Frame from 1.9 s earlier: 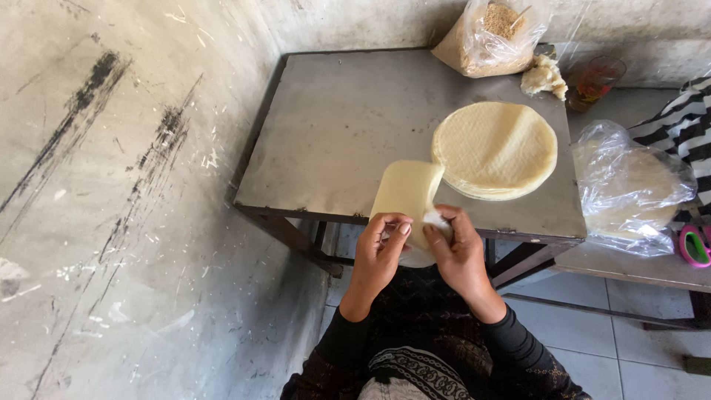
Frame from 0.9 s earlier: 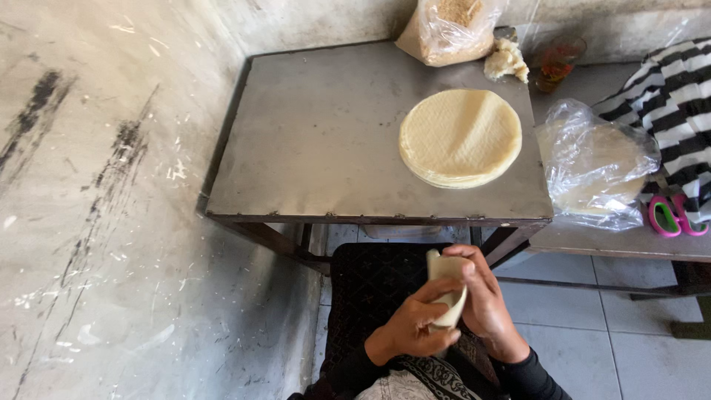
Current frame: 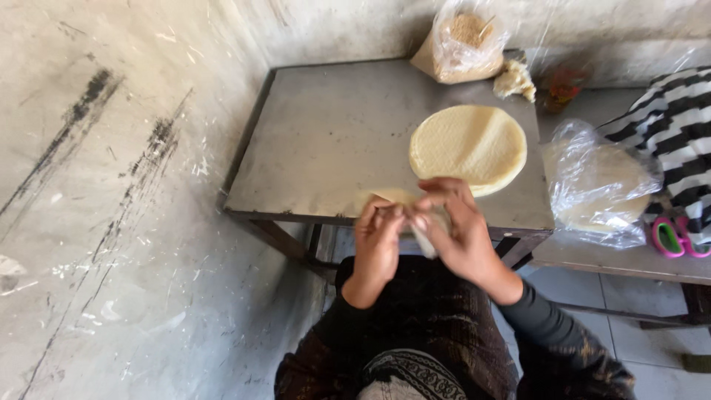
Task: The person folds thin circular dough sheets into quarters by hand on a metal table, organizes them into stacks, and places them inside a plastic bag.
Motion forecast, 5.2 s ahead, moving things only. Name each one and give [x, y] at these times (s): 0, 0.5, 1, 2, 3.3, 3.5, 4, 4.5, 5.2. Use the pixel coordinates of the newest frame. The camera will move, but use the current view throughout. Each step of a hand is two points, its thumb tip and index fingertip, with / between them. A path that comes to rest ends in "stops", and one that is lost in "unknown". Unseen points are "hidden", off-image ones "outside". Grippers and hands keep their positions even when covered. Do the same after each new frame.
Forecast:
thin round dough sheet: [407, 213] [360, 167] [354, 174] [359, 173] [358, 176] [358, 175] [361, 172] [359, 172] [355, 172]
left hand: [399, 210]/[402, 211] [360, 191]/[361, 195] [365, 206]/[365, 202] [372, 211]/[368, 208] [364, 215]/[364, 214] [364, 214]/[364, 214] [364, 215]/[366, 215] [362, 206]/[359, 205] [351, 206]/[347, 203]
right hand: [416, 219]/[420, 206] [375, 196]/[372, 185] [369, 201]/[368, 194] [378, 207]/[380, 204] [367, 205]/[368, 204] [365, 206]/[366, 205] [374, 193]/[375, 192] [362, 201]/[365, 195] [361, 187]/[365, 182]

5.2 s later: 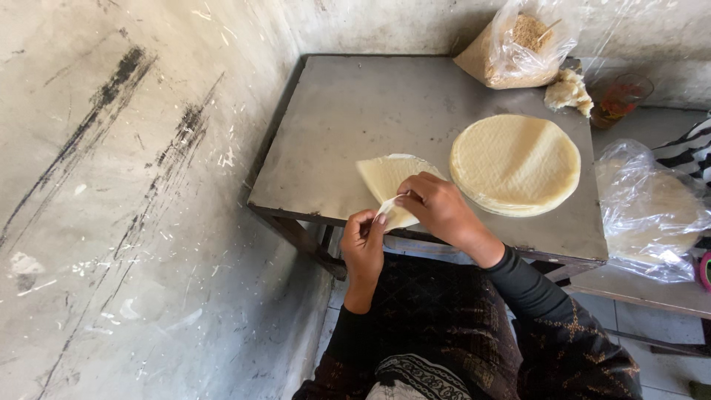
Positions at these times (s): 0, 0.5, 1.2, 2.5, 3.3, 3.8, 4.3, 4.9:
thin round dough sheet: [391, 183] [406, 184] [404, 222] [366, 199] [366, 198] [395, 194] [520, 176] [522, 162]
thin round dough sheet: hidden hidden [411, 235] outside [517, 155] [521, 161] hidden hidden
left hand: [382, 218]/[377, 214] [393, 213]/[385, 206] [389, 216]/[388, 218] [316, 163]/[319, 163] [323, 168]/[327, 170] [393, 178]/[391, 182] [495, 140]/[488, 133] [497, 120]/[488, 117]
right hand: [399, 201]/[404, 196] [402, 218]/[403, 210] [400, 225]/[403, 217] [676, 95]/[674, 92] [478, 188]/[481, 177] [500, 171]/[501, 134] [559, 157]/[554, 150] [552, 125]/[558, 122]

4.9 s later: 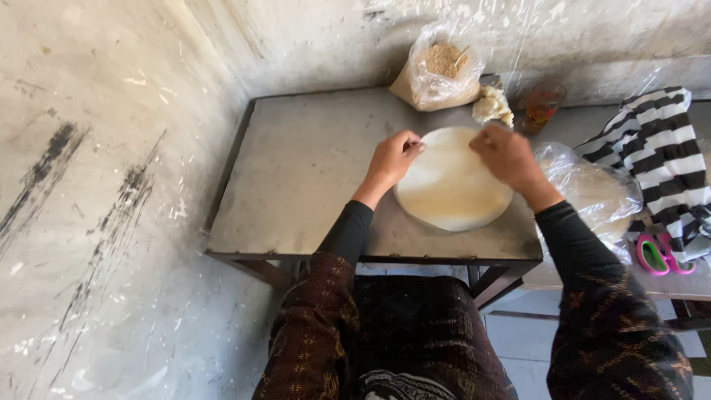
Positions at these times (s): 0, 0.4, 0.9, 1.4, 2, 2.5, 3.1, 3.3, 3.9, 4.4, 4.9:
stack of round dough sheets: [453, 196] [453, 196] [453, 196] [453, 196] [453, 196] [453, 196] [448, 182] [450, 183] stops
clear plastic bag: [591, 194] [591, 194] [591, 194] [576, 195] [456, 162] [386, 162] [333, 156] stops
left hand: [424, 145]/[417, 143] [417, 145]/[411, 143] [417, 151]/[412, 148] [419, 147]/[415, 145] [418, 169]/[423, 122] [362, 159]/[354, 150] [411, 185]/[391, 172] [416, 176]/[388, 169] [419, 174]/[403, 172] [427, 157]/[411, 154] [433, 153]/[429, 155]
right hand: [471, 144]/[477, 141] [469, 142]/[476, 139] [481, 147]/[489, 137] [534, 182]/[554, 181] [510, 146]/[507, 147] [410, 161]/[414, 133] [469, 162]/[500, 150] [467, 163]/[497, 152] [468, 168]/[488, 154] [463, 155]/[476, 138] [441, 163]/[449, 160]

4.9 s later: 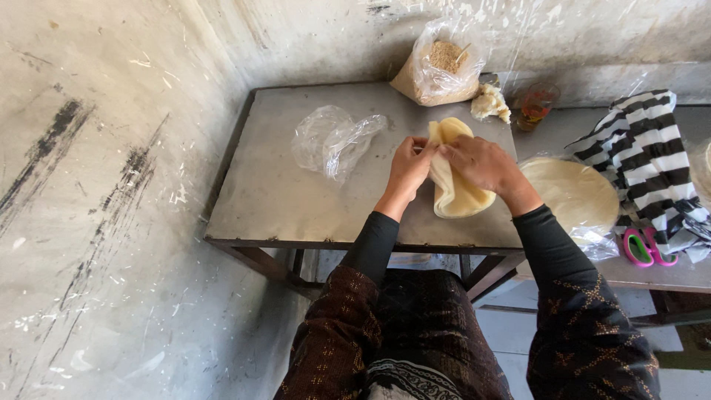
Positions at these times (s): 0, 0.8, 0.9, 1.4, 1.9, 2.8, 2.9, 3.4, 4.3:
stack of round dough sheets: [455, 170] [419, 177] [412, 177] [422, 139] [438, 142] [434, 140] [422, 144] [403, 168] [391, 178]
clear plastic bag: [337, 142] [371, 134] [394, 128] [444, 127] [451, 113] [447, 127] [445, 146] [420, 163] [407, 165]
left hand: [435, 142]/[430, 145] [355, 122]/[354, 124] [376, 125]/[381, 117] [444, 234]/[445, 211] [396, 183]/[398, 177] [420, 185]/[428, 175] [446, 194]/[450, 187] [402, 208]/[399, 198] [381, 211]/[372, 212]
right hand: [443, 151]/[450, 149] [420, 170]/[423, 156] [411, 174]/[411, 161] [424, 200]/[434, 169] [455, 155]/[456, 142] [426, 153]/[429, 138] [421, 157]/[421, 140] [395, 169]/[399, 162] [400, 172]/[396, 159]

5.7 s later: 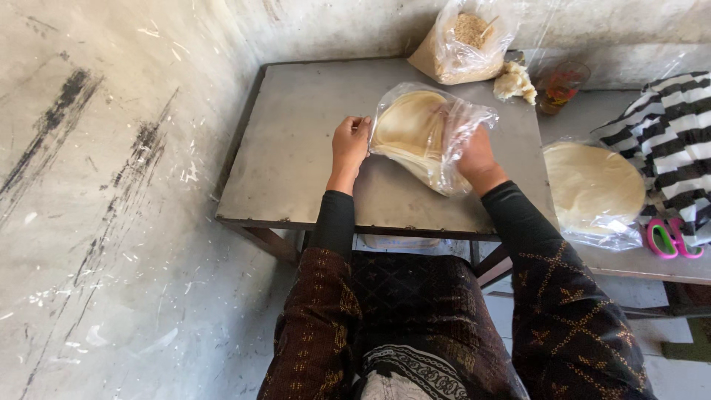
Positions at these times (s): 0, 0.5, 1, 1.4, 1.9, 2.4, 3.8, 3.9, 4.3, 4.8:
stack of round dough sheets: [416, 137] [424, 144] [424, 149] [425, 148] [425, 148] [425, 149] [420, 147] [418, 139] [413, 144] [416, 147]
left hand: [368, 119]/[369, 126] [372, 119]/[370, 121] [383, 121]/[377, 119] [391, 126]/[383, 119] [393, 129]/[387, 120] [396, 155]/[390, 146] [392, 147]/[387, 136] [445, 205]/[432, 177] [454, 180]/[441, 147] [451, 176]/[450, 169]
right hand: [444, 121]/[438, 112] [418, 180]/[402, 169] [448, 165]/[430, 150] [434, 180]/[423, 160] [425, 167]/[421, 157] [442, 143]/[441, 132] [426, 174]/[410, 157] [424, 181]/[409, 158] [436, 164]/[430, 161] [414, 166]/[396, 142]

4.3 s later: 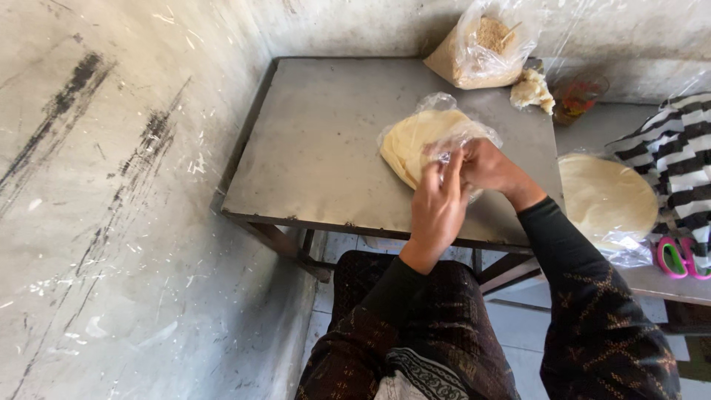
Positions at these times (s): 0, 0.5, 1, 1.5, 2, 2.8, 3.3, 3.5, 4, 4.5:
stack of round dough sheets: [425, 148] [429, 151] [432, 151] [427, 158] [434, 156] [448, 141] [434, 161] [440, 165] [442, 157] [441, 152]
clear plastic bag: [440, 141] [442, 143] [444, 143] [444, 148] [450, 149] [466, 146] [456, 159] [467, 168] [470, 163] [463, 157]
left hand: [469, 187]/[458, 153] [467, 183]/[467, 176] [467, 182]/[469, 174] [491, 196]/[481, 189] [484, 197]/[478, 192] [495, 219]/[494, 211] [504, 246]/[500, 232] [390, 141]/[378, 124] [385, 130]/[384, 134] [378, 126]/[374, 128]
right hand: [449, 169]/[442, 165] [426, 170]/[409, 146] [421, 163]/[409, 137] [427, 139]/[423, 121] [433, 131]/[439, 119] [453, 103]/[459, 89] [432, 118]/[434, 103] [428, 124]/[429, 98] [438, 115]/[438, 101] [445, 121]/[444, 93]

